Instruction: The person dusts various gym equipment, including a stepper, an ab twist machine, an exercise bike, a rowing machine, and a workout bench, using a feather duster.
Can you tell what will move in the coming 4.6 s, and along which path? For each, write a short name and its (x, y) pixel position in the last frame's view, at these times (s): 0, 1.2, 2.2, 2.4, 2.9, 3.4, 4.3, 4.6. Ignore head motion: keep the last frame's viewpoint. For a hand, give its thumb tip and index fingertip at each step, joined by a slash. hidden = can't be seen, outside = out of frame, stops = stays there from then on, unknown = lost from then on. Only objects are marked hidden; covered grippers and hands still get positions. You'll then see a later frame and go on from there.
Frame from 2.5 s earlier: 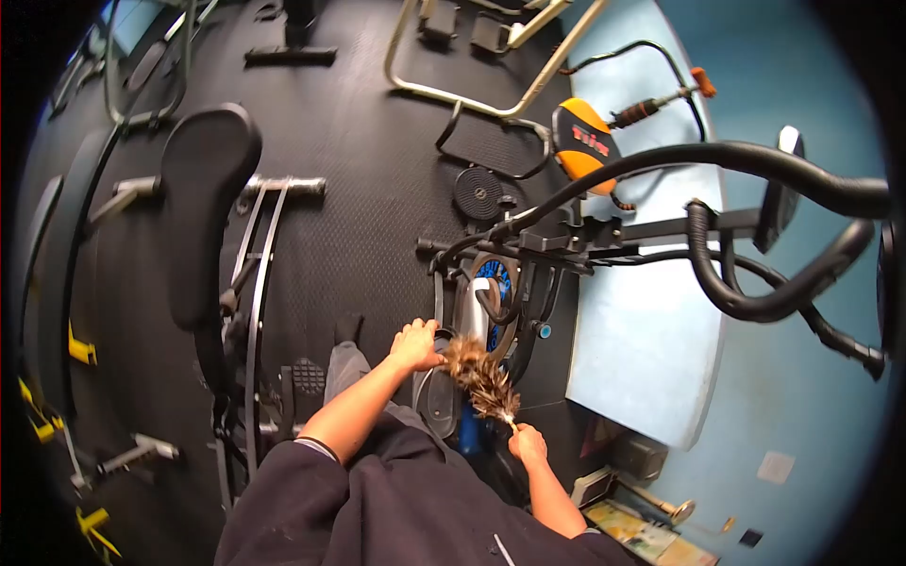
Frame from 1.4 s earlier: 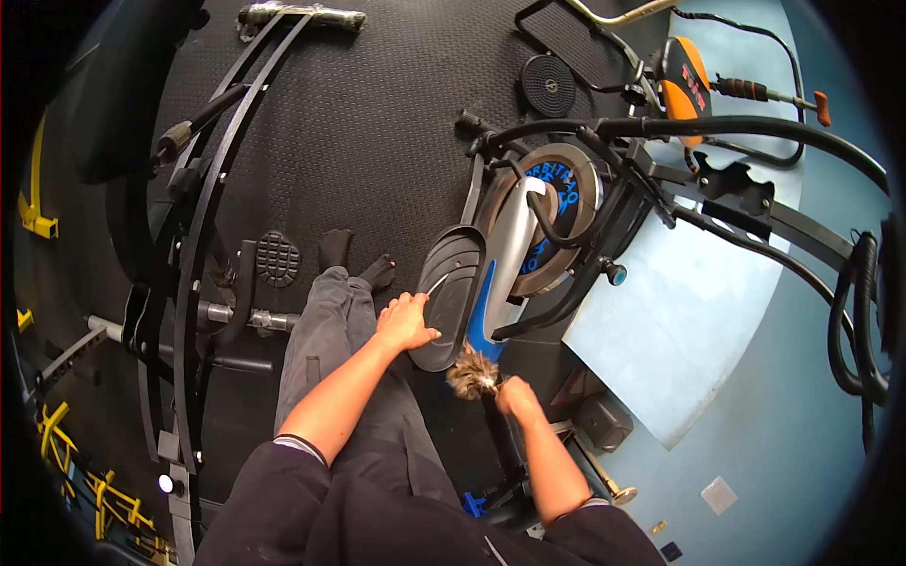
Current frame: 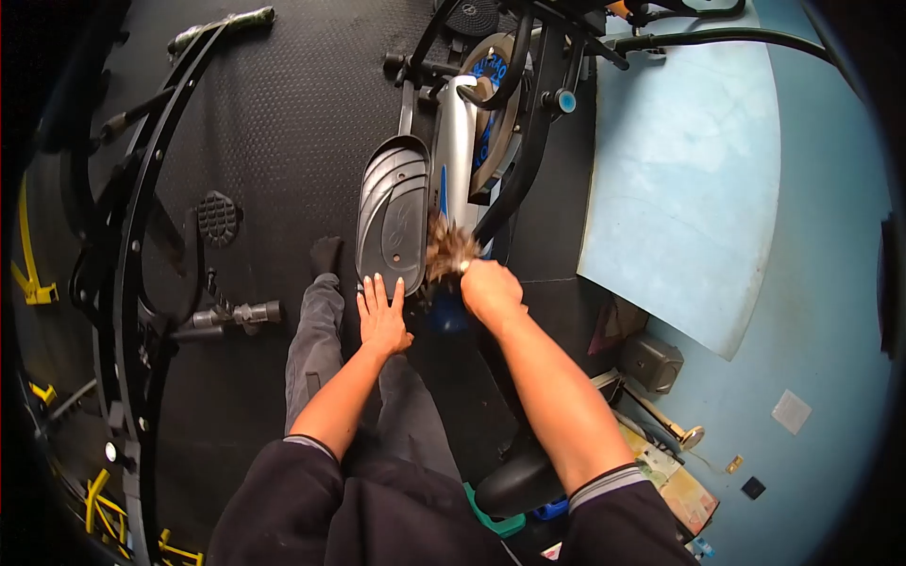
brown feather duster: (450, 252) (624, 431) (408, 364) (421, 388) (529, 420) (529, 346) (552, 308) (557, 253)
left hand: (410, 337)/(399, 279) (462, 413)/(441, 381) (418, 424)/(407, 406) (423, 429)/(412, 412) (522, 502)/(520, 487) (606, 454)/(616, 438) (622, 397)/(631, 369) (602, 387)/(595, 359)
right hand: (475, 285)/(475, 285) (669, 468)/(665, 450) (467, 409)/(462, 391) (462, 406)/(463, 398) (523, 448)/(516, 442) (509, 419)/(506, 404) (534, 379)/(527, 367) (543, 330)/(535, 314)

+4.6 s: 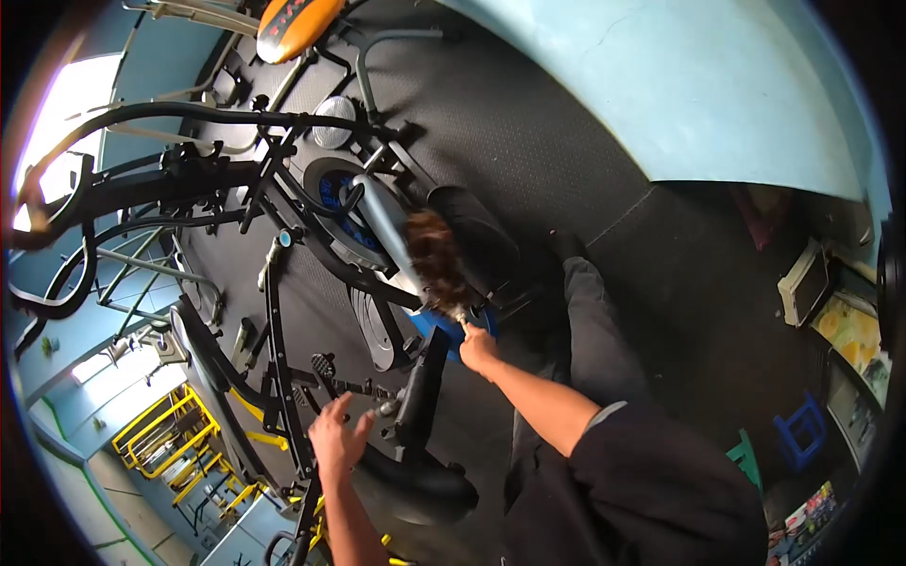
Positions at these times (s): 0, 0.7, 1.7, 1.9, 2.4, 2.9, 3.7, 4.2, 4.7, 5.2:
brown feather duster: (437, 266) (364, 224) (457, 433) (524, 459) (489, 319) (463, 216) (439, 176) (430, 126) (466, 164) (538, 374)
left hand: (373, 416)/(351, 396) (358, 402)/(340, 396) (447, 514)/(417, 515) (487, 516)/(458, 520) (514, 498)/(489, 500) (547, 341)/(533, 334) (491, 234)/(484, 239) (487, 228)/(482, 235) (492, 237)/(485, 245) (563, 383)/(553, 382)
right hand: (466, 343)/(465, 327) (434, 297)/(429, 280) (581, 443)/(580, 430) (621, 447)/(616, 430) (606, 329)/(602, 314) (536, 203)/(533, 199) (500, 147)/(496, 148) (488, 148)/(489, 151) (527, 170)/(538, 174) (612, 326)/(617, 309)

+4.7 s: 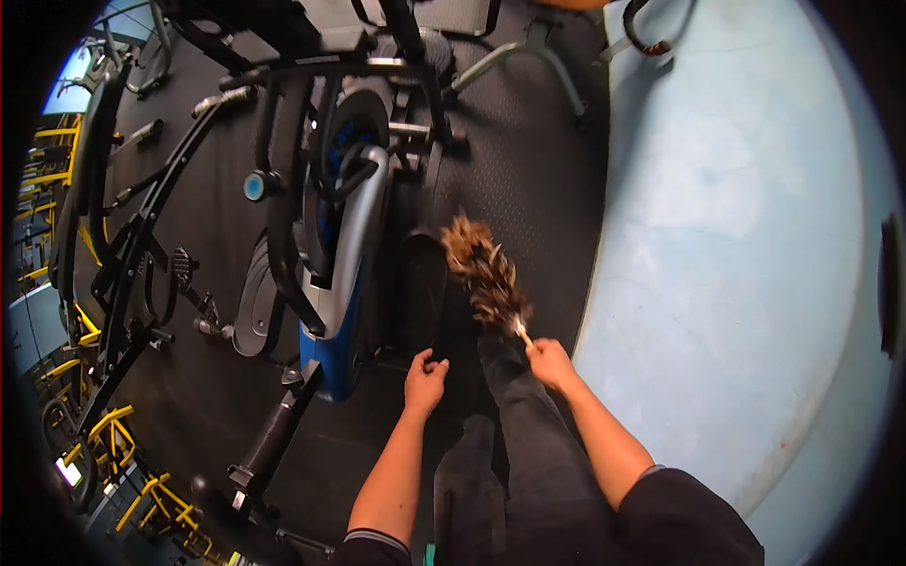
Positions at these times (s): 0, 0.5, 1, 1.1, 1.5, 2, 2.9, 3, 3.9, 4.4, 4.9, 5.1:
brown feather duster: (487, 277) (402, 506) (277, 565) (251, 558) (129, 487) (107, 434) (97, 324) (105, 355) (118, 330) (112, 373) (118, 399) (136, 402)
left hand: (445, 365)/(429, 354) (408, 509)/(395, 495) (300, 564)/(307, 553) (279, 549)/(290, 542) (168, 526)/(170, 511) (124, 464)/(128, 452) (112, 403)/(95, 381) (114, 402)/(101, 380) (125, 409)/(118, 387) (126, 399)/(124, 392) (129, 408)/(129, 402) (119, 430)/(119, 419)
right hand: (526, 350)/(528, 354) (487, 527)/(496, 515) outside outside (175, 519)/(179, 522) (141, 467)/(143, 459) (129, 388)/(133, 378) (132, 405)/(137, 398) (135, 358)/(142, 356) (129, 405)/(136, 398) (132, 414)/(135, 408) (149, 418)/(152, 412)

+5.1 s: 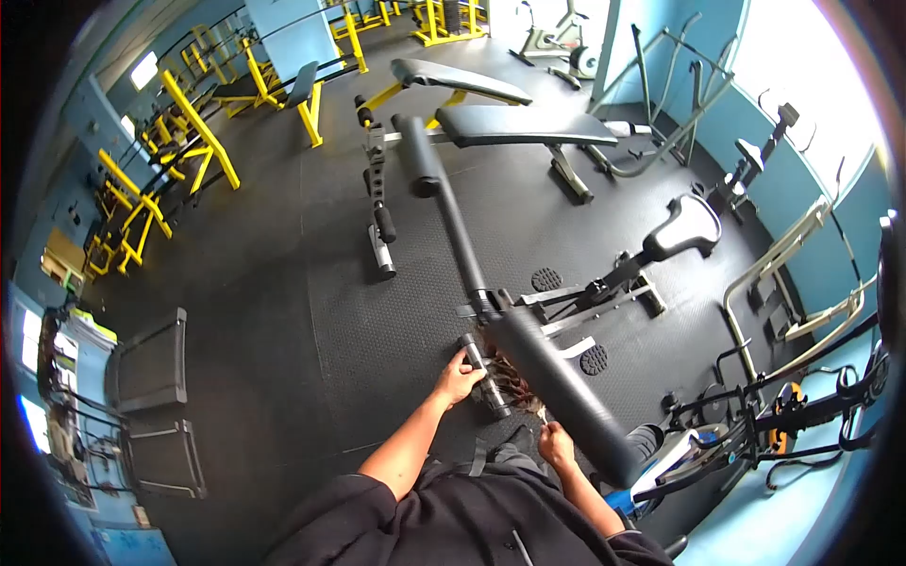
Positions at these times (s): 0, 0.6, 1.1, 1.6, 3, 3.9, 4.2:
brown feather duster: (515, 385) (511, 324) (471, 303) (487, 243) (513, 269) (555, 264) (557, 300)
left hand: (482, 373)/(468, 351) (391, 396)/(387, 350) (377, 337)/(385, 291) (348, 229)/(361, 207) (465, 194)/(477, 196) (567, 224)/(573, 232) (584, 241)/(593, 251)
right hand: (544, 430)/(547, 428) (483, 441)/(487, 439) (424, 398)/(430, 396) (372, 301)/(371, 299) (443, 290)/(447, 302) (482, 243)/(479, 249) (485, 248)/(481, 253)

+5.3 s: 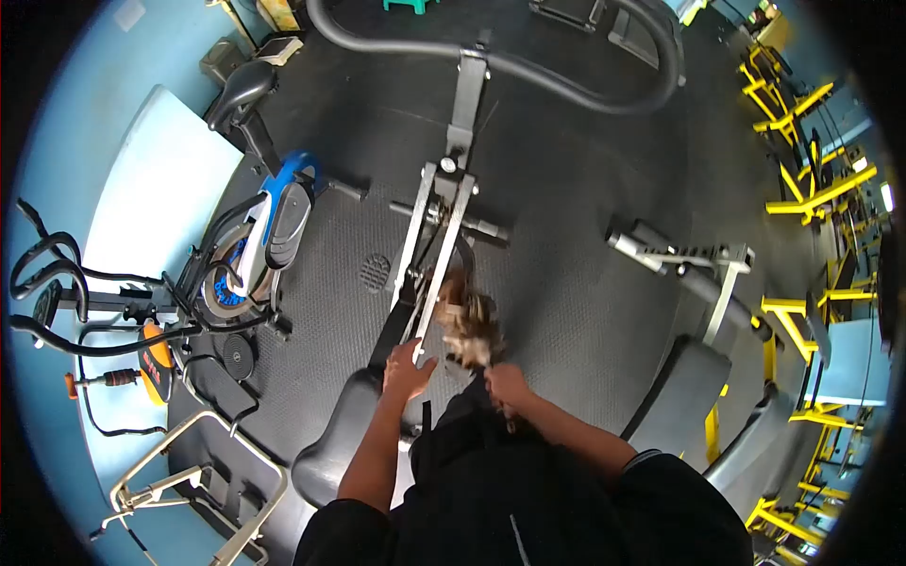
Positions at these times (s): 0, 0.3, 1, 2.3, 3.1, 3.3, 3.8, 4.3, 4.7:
brown feather duster: (469, 328) (451, 362) (433, 371) (404, 455) (419, 474) (417, 494) (467, 401) (479, 308) (487, 278)
left hand: (435, 363)/(418, 340) (419, 412)/(411, 389) (391, 458)/(400, 434) (391, 454)/(398, 442) (394, 456)/(396, 444) stops
right hand: (484, 376)/(481, 383) (462, 411)/(466, 418) (415, 443)/(412, 446) (378, 481)/(378, 478) (395, 506)/(398, 504) (383, 505)/(382, 504) (439, 461)/(447, 450) (459, 364)/(461, 355) (492, 347)/(491, 339)

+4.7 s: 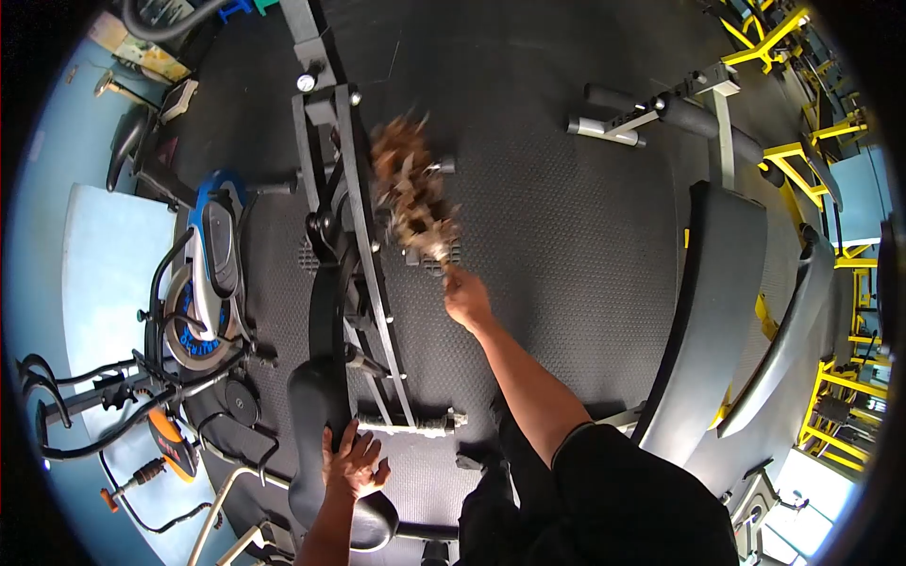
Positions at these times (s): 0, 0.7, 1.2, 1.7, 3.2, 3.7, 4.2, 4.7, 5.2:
brown feather duster: (415, 195) (414, 215) (533, 279) (691, 151) (748, 160) (773, 162) (751, 147) (778, 132) (745, 96)
left hand: (383, 465)/(375, 448) (353, 367)/(335, 325) (359, 372)/(346, 338) (559, 277)/(535, 245) (741, 94)/(757, 88) (723, 116)/(742, 117) (701, 119)/(706, 121) (747, 82)/(758, 80) (728, 80)/(743, 87)
right hand: (456, 280)/(452, 269) (464, 330)/(459, 314) (567, 367)/(567, 369) (703, 294)/(696, 288) (740, 208)/(729, 215) (759, 192)/(747, 198) (758, 195)/(742, 207) (783, 177)/(773, 188) (752, 103)/(751, 113)

